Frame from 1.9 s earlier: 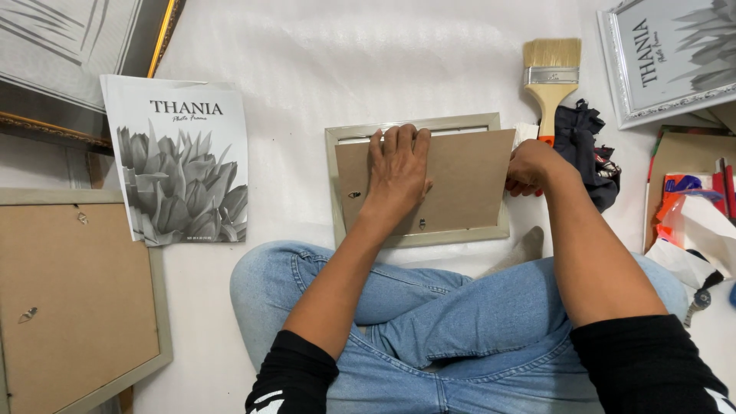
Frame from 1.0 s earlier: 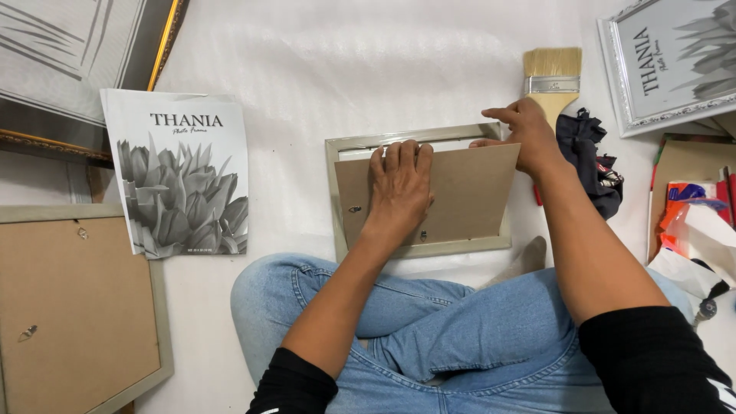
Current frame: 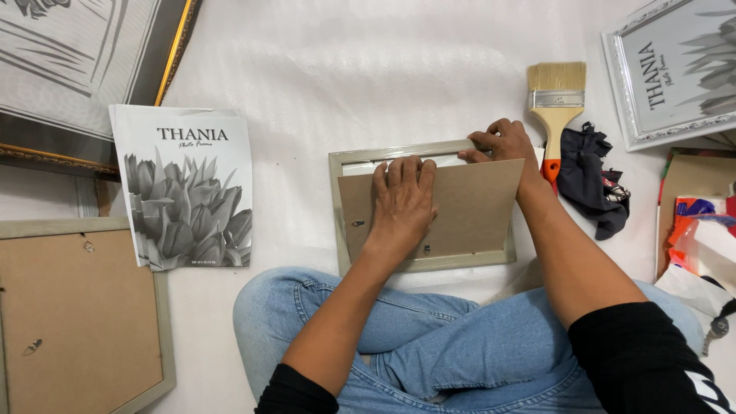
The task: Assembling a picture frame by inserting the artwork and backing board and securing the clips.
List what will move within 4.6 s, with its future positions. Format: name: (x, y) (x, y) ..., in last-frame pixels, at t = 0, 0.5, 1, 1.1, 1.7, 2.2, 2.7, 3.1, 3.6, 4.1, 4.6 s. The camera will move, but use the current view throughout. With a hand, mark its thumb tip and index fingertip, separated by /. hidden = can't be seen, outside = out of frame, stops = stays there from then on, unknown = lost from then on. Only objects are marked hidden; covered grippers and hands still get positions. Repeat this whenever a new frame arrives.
white picture frame with grey-green back: (421, 206) (420, 205) (420, 205) (420, 205) (420, 205) (420, 205) (420, 205) (424, 199) (426, 191) (420, 195) (419, 195)
brown backing board: (430, 213) (427, 210) (423, 205) (422, 205) (422, 204) (421, 204) (418, 208) (422, 201) (421, 194) (427, 195) (426, 195)
left hand: (429, 211)/(430, 167) (428, 209)/(429, 162) (426, 199)/(416, 152) (424, 200)/(414, 153) (429, 200)/(414, 159) (425, 203)/(421, 159) (327, 220)/(328, 222) (330, 214)/(330, 211) (343, 204)/(336, 199) stops
right hand: (462, 154)/(471, 139) (477, 140)/(489, 113) (526, 150)/(525, 144) (531, 152)/(530, 148) (505, 169)/(495, 157) (495, 174)/(490, 158) (380, 235)/(363, 207) (383, 245)/(346, 193) stops

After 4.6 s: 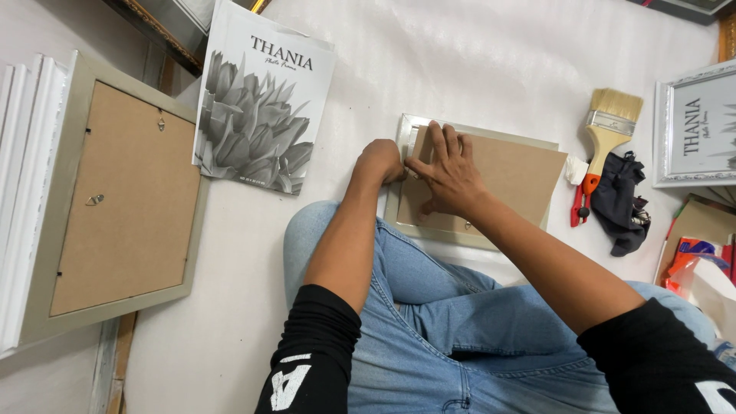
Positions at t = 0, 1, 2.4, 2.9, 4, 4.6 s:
left hand: (393, 173)/(388, 166) (409, 174)/(391, 171) (431, 158)/(426, 133) (433, 147)/(428, 135) (428, 144)/(427, 134) (425, 149)/(425, 135)
right hand: (425, 218)/(410, 158) (418, 225)/(412, 145) (464, 144)/(457, 143) (456, 136)/(456, 130) (448, 134)/(455, 135) (450, 163)/(451, 146)

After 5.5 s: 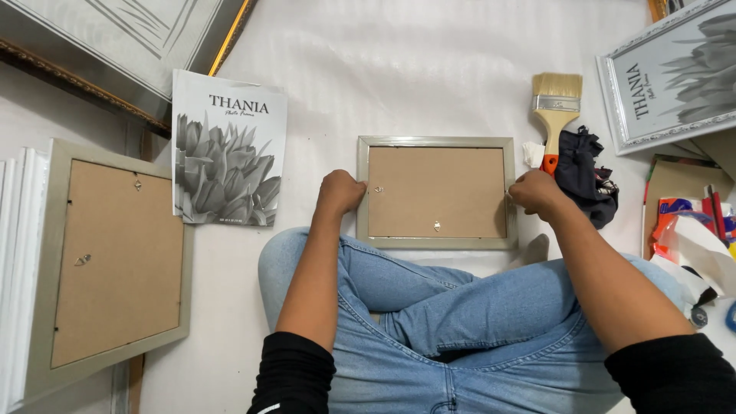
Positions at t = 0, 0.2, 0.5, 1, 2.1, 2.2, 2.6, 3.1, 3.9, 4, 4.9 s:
white picture frame with grey-green back: (436, 192) (435, 188) (431, 179) stops
brown backing board: (436, 192) (435, 189) (432, 180) (433, 175) (431, 175) (432, 177) (431, 178) (429, 178) (431, 177) stops
left hand: (363, 186)/(353, 192) (361, 184)/(353, 184) (356, 185)/(344, 169) (382, 196)/(363, 180) (377, 200)/(361, 175) (377, 206)/(373, 185) (379, 220)/(370, 199) (380, 218)/(369, 201) (366, 159)/(361, 137) (372, 159)/(364, 136) (386, 165)/(383, 144)
right hand: (514, 194)/(513, 190) (511, 188)/(512, 184) (508, 189)/(502, 174) (506, 196)/(495, 177) (495, 199)/(492, 172) (482, 207)/(477, 181) (475, 217)/(474, 186) (472, 215)/(471, 190) (494, 168)/(495, 140) (488, 164)/(488, 137) (464, 167)/(464, 142)

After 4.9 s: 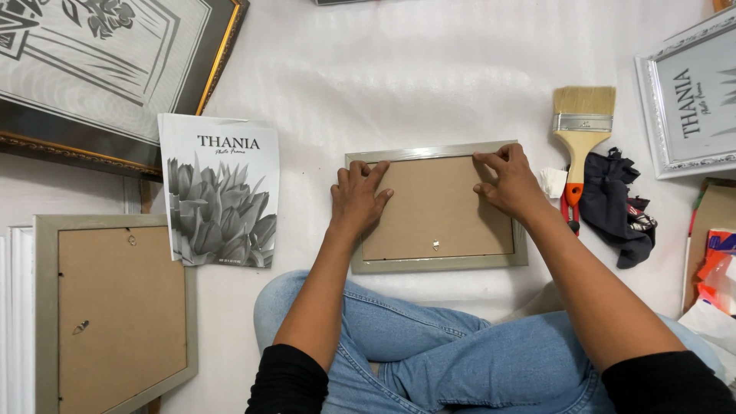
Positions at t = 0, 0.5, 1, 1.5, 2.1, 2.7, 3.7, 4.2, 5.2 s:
wide paintbrush with orange-tipped handle: (581, 133) (581, 133) (581, 133) (592, 126) (395, 297) (419, 283) (426, 282) (591, 188) (584, 227)
left hand: (389, 191)/(386, 166) (389, 192)/(385, 168) (379, 183)/(358, 146) (348, 208)/(321, 189) (362, 236)/(344, 222) (361, 201)/(334, 189) (362, 203)/(340, 194) (360, 192)/(346, 192) (351, 183)/(346, 180)
right hand: (478, 189)/(478, 160) (475, 188)/(477, 162) (522, 165)/(530, 143) (585, 154)/(613, 146) (427, 267)/(420, 253) (466, 246)/(458, 230) (473, 226)/(465, 213) (571, 194)/(562, 175) (510, 174)/(525, 179)

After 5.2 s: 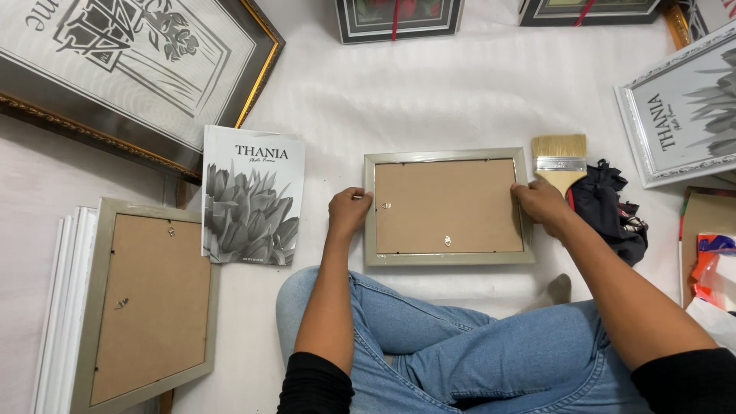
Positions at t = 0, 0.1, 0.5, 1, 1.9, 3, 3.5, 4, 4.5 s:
white picture frame with grey-green back: (446, 207) (448, 199) (442, 166) (464, 164) (444, 187) (482, 193) (494, 192) (486, 185) (466, 181)
brown backing board: (446, 207) (448, 199) (442, 168) (443, 176) (444, 188) (482, 193) (492, 192) (476, 186) (456, 187)
dark cleaning cloth: (609, 212) (609, 212) (609, 212) (609, 212) (609, 212) (609, 212) (609, 212) (609, 212) (593, 201)
left hand: (369, 195)/(363, 195) (368, 189)/(363, 188) (347, 171)/(345, 167) (329, 174)/(359, 174) (363, 173)/(357, 181) (404, 198)/(393, 201) (425, 209)/(390, 181) (589, 183)/(515, 123) (535, 182)/(493, 123)
right hand: (511, 187)/(525, 194) (518, 178)/(528, 183) (534, 155)/(533, 153) (563, 147)/(573, 169) (527, 154)/(533, 181) (546, 167)/(555, 167) (557, 164)/(559, 155) (631, 117)/(558, 144) (594, 211)/(607, 208)

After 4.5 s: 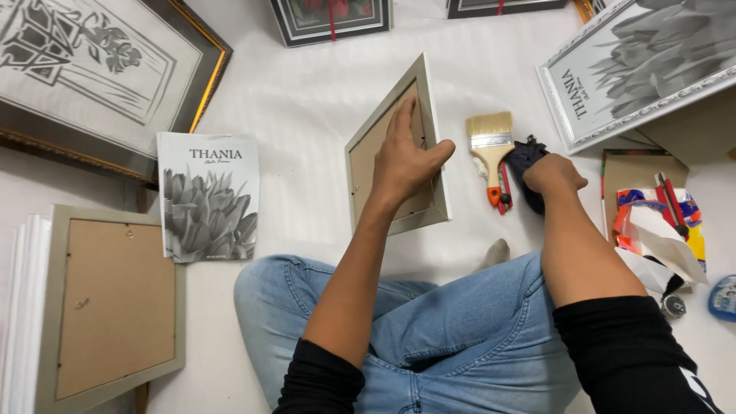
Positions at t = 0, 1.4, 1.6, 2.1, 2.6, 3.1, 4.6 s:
white picture frame with grey-green back: (397, 155) (350, 144) (348, 144) (351, 142) (342, 143) (335, 141) (324, 143)
brown backing board: (389, 161) (343, 144) (341, 145) (343, 146) hidden hidden hidden
dark cleaning cloth: (529, 167) (366, 97) (367, 100) (354, 52) (360, 107) (364, 221) (358, 234)
left hand: (448, 146)/(413, 99) (367, 152)/(344, 103) (365, 150)/(343, 102) (368, 149)/(344, 100) (360, 153)/(340, 103) (349, 149)/(329, 100) (330, 147)/(320, 99)
right hand: (533, 176)/(546, 172) (406, 153)/(373, 126) (379, 150)/(360, 136) (386, 92)/(367, 85) (367, 117)/(358, 134) (377, 197)/(365, 211) (371, 234)/(359, 255)

